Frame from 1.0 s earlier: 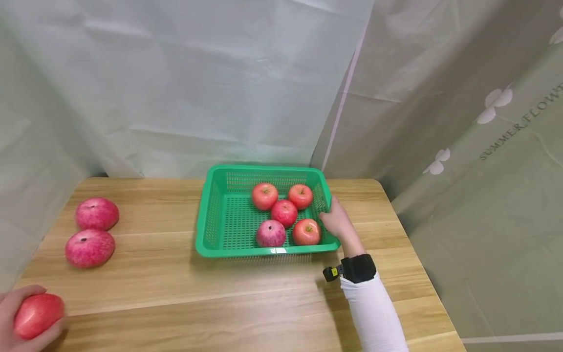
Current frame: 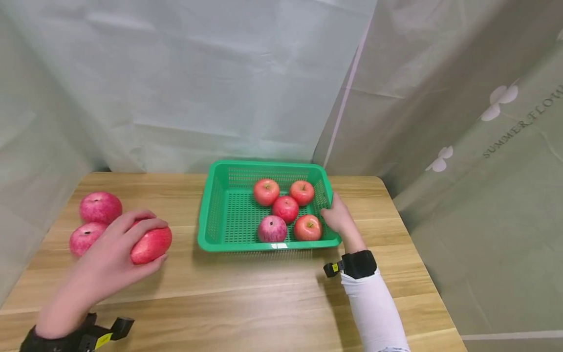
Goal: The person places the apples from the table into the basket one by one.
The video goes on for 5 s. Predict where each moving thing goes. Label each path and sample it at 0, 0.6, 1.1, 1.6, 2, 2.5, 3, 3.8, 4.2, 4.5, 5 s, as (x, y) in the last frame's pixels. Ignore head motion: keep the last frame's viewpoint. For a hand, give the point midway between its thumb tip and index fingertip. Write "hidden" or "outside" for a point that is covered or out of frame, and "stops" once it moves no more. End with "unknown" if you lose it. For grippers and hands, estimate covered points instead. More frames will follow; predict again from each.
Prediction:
red apple: (149, 243) (217, 225) (237, 212) (244, 208) (250, 210) (254, 210) stops
left hand: (154, 245) (222, 233) (240, 225) (239, 217) (249, 213) (249, 216) (254, 206) (254, 214) (255, 214) (253, 213) (251, 210)

